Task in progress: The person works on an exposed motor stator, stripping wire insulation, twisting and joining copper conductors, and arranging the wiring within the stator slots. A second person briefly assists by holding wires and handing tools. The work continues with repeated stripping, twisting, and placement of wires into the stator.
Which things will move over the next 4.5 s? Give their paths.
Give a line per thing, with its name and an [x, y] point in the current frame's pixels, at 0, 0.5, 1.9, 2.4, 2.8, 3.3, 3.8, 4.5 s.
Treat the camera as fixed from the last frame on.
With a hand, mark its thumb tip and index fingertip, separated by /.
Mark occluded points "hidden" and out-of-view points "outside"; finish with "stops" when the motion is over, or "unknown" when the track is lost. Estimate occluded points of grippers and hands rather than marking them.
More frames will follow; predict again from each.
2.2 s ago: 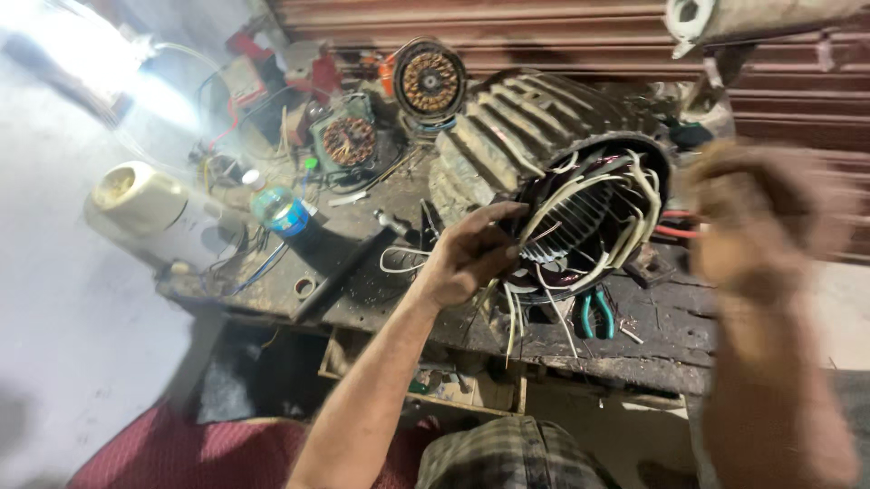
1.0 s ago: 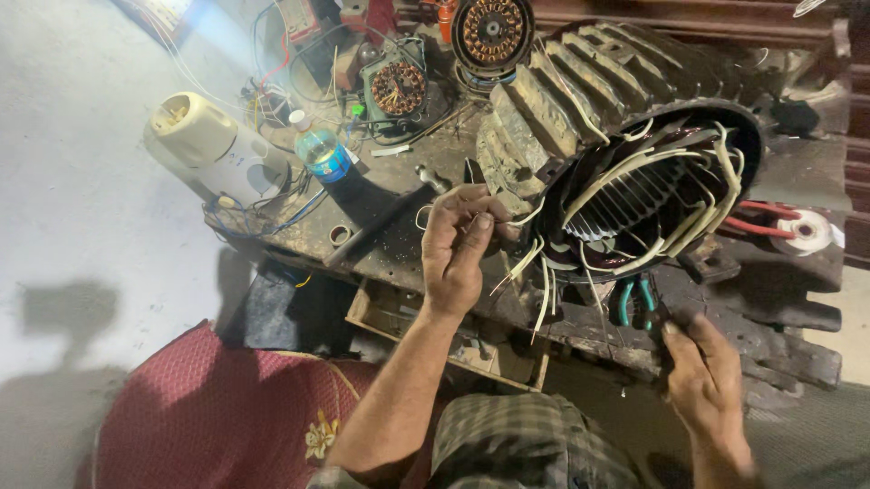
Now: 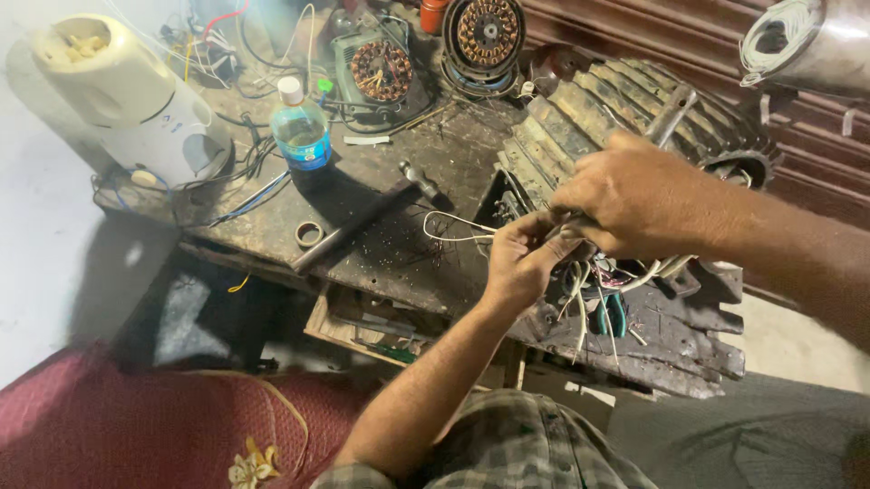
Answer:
metal-handled stripping knife: [665, 122] [633, 50] [646, 124] [701, 99] [614, 277] [618, 278] [720, 248] [713, 241]
cream-sleeved copper lead wire: [557, 228] [563, 225] hidden hidden [554, 225] [565, 214] [630, 229] [638, 231]
left hand: [573, 233]/[577, 227] [556, 231]/[562, 229] [555, 234]/[561, 231] [547, 235]/[551, 227] [514, 218]/[523, 212] [519, 202]/[526, 199] [603, 244]/[606, 233] [610, 232]/[614, 225]
right hand: [574, 239]/[572, 225] [529, 186]/[526, 176] [526, 331]/[509, 324] [513, 331]/[492, 323] [618, 237]/[592, 211] [619, 288]/[612, 268] [697, 244]/[767, 184] [684, 243]/[708, 189]

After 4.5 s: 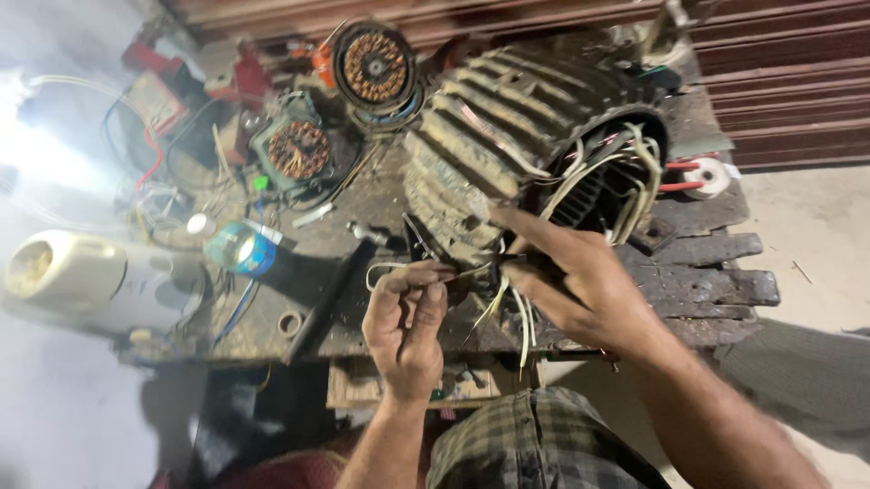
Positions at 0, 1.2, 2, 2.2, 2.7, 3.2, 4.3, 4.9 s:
metal-handled stripping knife: [537, 262] [543, 308] [550, 316] [593, 382] [652, 349] hidden hidden [523, 349]
cream-sleeved copper lead wire: [465, 273] hidden hidden hidden hidden [482, 251] [464, 246] [446, 253]
bunch of cream-sleeved copper leads: [510, 299] [518, 321] [545, 329] [553, 330] [553, 330] [530, 325] [530, 325] [438, 306]
left hand: [436, 286]/[433, 279] [518, 298]/[543, 286] [509, 309]/[548, 299] [511, 305]/[547, 303] [501, 304]/[537, 299] [465, 263]/[463, 254] [431, 284]/[428, 248] [456, 351]/[452, 341]
right hand: [514, 271]/[509, 209] [535, 317]/[559, 311] [545, 328]/[568, 320] [573, 374]/[593, 365] [563, 379]/[593, 377] [632, 347]/[639, 342] [584, 336]/[584, 327] [502, 349]/[512, 335]

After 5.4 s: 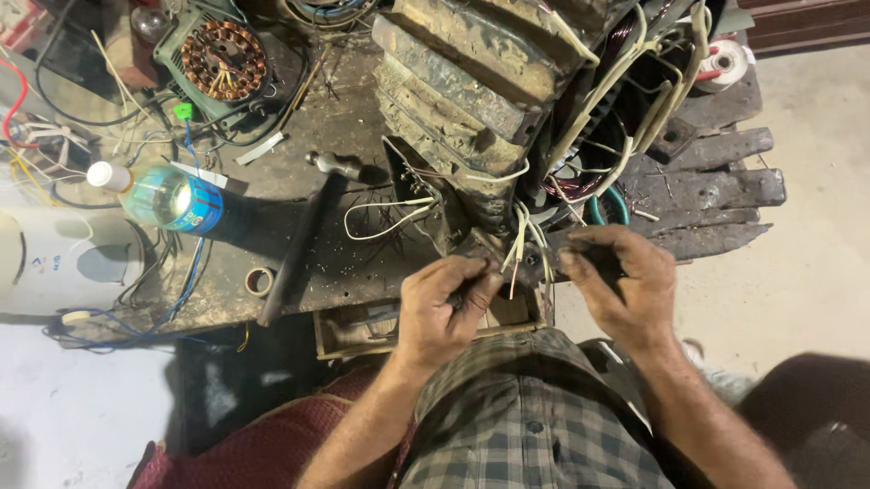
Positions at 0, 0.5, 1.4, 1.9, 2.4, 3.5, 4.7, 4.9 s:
metal-handled stripping knife: [595, 255] [557, 260] [589, 198] [583, 217] [637, 274] [598, 250] [621, 258] [578, 235]
bunch of cream-sleeved copper leads: [526, 244] [618, 226] [725, 266] [674, 255] [681, 275] [686, 267] [608, 231] [601, 252]
left hand: [496, 277]/[489, 266] [558, 274]/[543, 272] [574, 212]/[585, 154] [545, 217]/[582, 192] [551, 215]/[580, 211] [550, 214]/[572, 204] [534, 220]/[562, 209] [533, 228]/[563, 211]
right hand: [565, 253]/[573, 238] [549, 254]/[548, 241] [592, 206]/[589, 188] [572, 220]/[595, 204] [612, 260]/[637, 245] [589, 245]/[609, 246] [609, 243]/[619, 244] [579, 241]/[611, 252]

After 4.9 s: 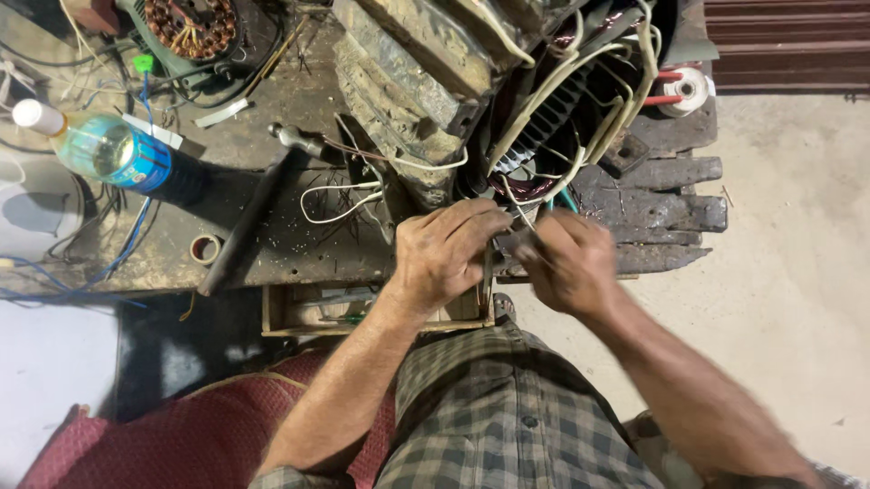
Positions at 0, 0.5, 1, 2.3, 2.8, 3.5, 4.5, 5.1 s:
metal-handled stripping knife: [523, 242] [651, 175] [647, 135] [553, 291] [543, 204] [550, 197] [538, 203] [623, 221]
bunch of cream-sleeved copper leads: [492, 251] [510, 225] [501, 233] [508, 221] [518, 213] [532, 208] [526, 220] [521, 210]
left hand: [474, 230]/[502, 215] [476, 237]/[503, 220] [471, 243]/[493, 223] [506, 217]/[507, 204] [512, 215]/[510, 196] [520, 214]/[523, 193] [516, 226]/[521, 205] [514, 222]/[523, 205]
right hand: [524, 248]/[554, 261] [547, 247]/[584, 242] [554, 237]/[566, 223] [566, 263]/[552, 260] [534, 210]/[539, 183] [557, 207]/[554, 191] [549, 221]/[546, 206] [607, 216]/[599, 215]

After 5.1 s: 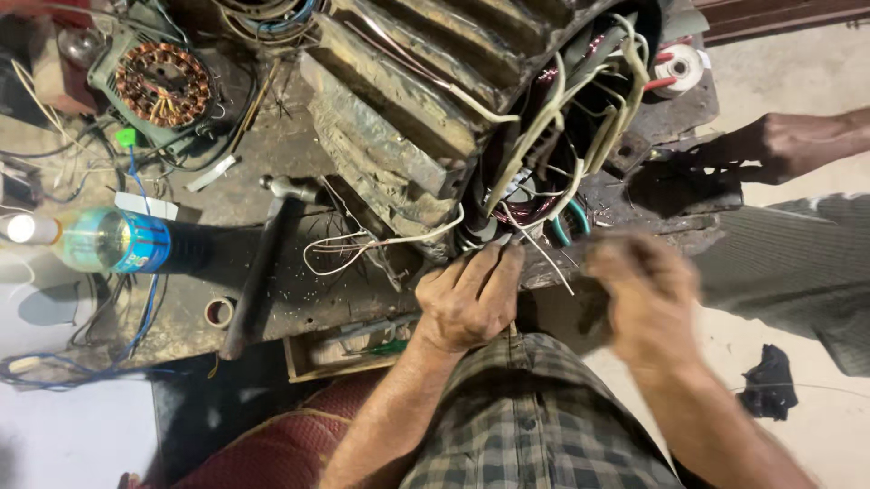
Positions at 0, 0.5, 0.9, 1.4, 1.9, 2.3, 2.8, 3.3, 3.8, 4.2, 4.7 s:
metal-handled stripping knife: [618, 256] [710, 273] [529, 239] [556, 243] [537, 236] [628, 206] [602, 223] [575, 240] [546, 258] [679, 247] [588, 283]
bunch of cream-sleeved copper leads: [513, 251] [515, 245] [516, 254] [537, 260] [526, 261] [524, 263] [511, 257] [500, 281] [512, 293] stops
left hand: [506, 264]/[514, 247] [506, 260]/[511, 249] [509, 263]/[514, 243] [529, 250]/[522, 237] [525, 247]/[519, 234] [525, 250]/[527, 238] [503, 267]/[512, 254] [492, 276]/[514, 261] [485, 279]/[517, 259] [501, 275]/[531, 263] [508, 265]/[531, 258]
right hand: [603, 246]/[594, 242] [711, 228]/[691, 231] [550, 241]/[544, 233] [583, 234]/[576, 209] [546, 244]/[538, 222] [630, 211]/[618, 187] [576, 281]/[567, 247] [593, 293]/[590, 263] [552, 291]/[555, 255] [592, 311]/[614, 293] [572, 285]/[592, 288]

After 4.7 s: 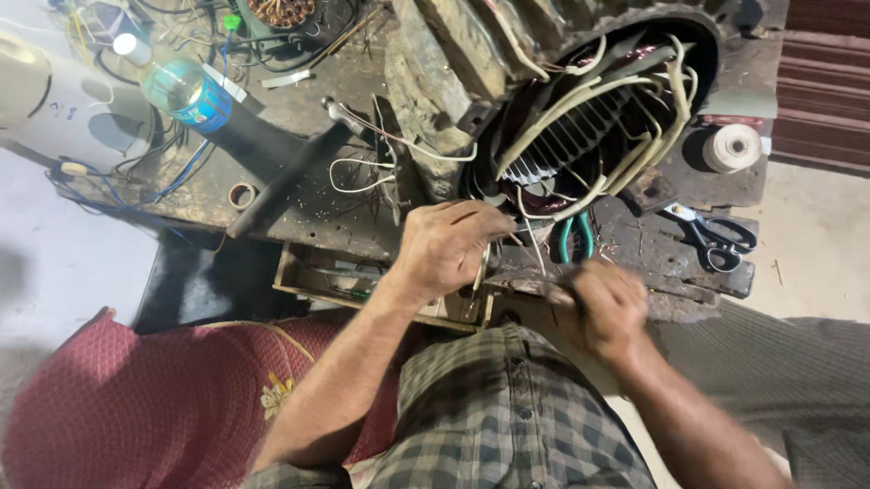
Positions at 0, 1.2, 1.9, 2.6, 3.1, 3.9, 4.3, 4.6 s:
metal-handled stripping knife: [564, 285] [572, 298] [504, 206] [541, 248] [550, 265] [563, 290] [515, 228] [518, 237]
bunch of cream-sleeved copper leads: [489, 251] [486, 230] [485, 224] [494, 213] [489, 220] [500, 228] [499, 233] [503, 242]
left hand: [490, 228]/[512, 226] [490, 217]/[491, 206] [486, 212]/[489, 196] [486, 220]/[496, 198] [474, 233]/[491, 210] [494, 226]/[500, 213] [496, 238]/[503, 224] [505, 241]/[504, 230]
right hand: [548, 282]/[566, 292] [594, 291]/[595, 270] [520, 209]/[521, 197] [552, 238]/[554, 215] [543, 247]/[546, 233] [554, 279]/[557, 253] [518, 237]/[529, 199] [520, 251]/[525, 217]

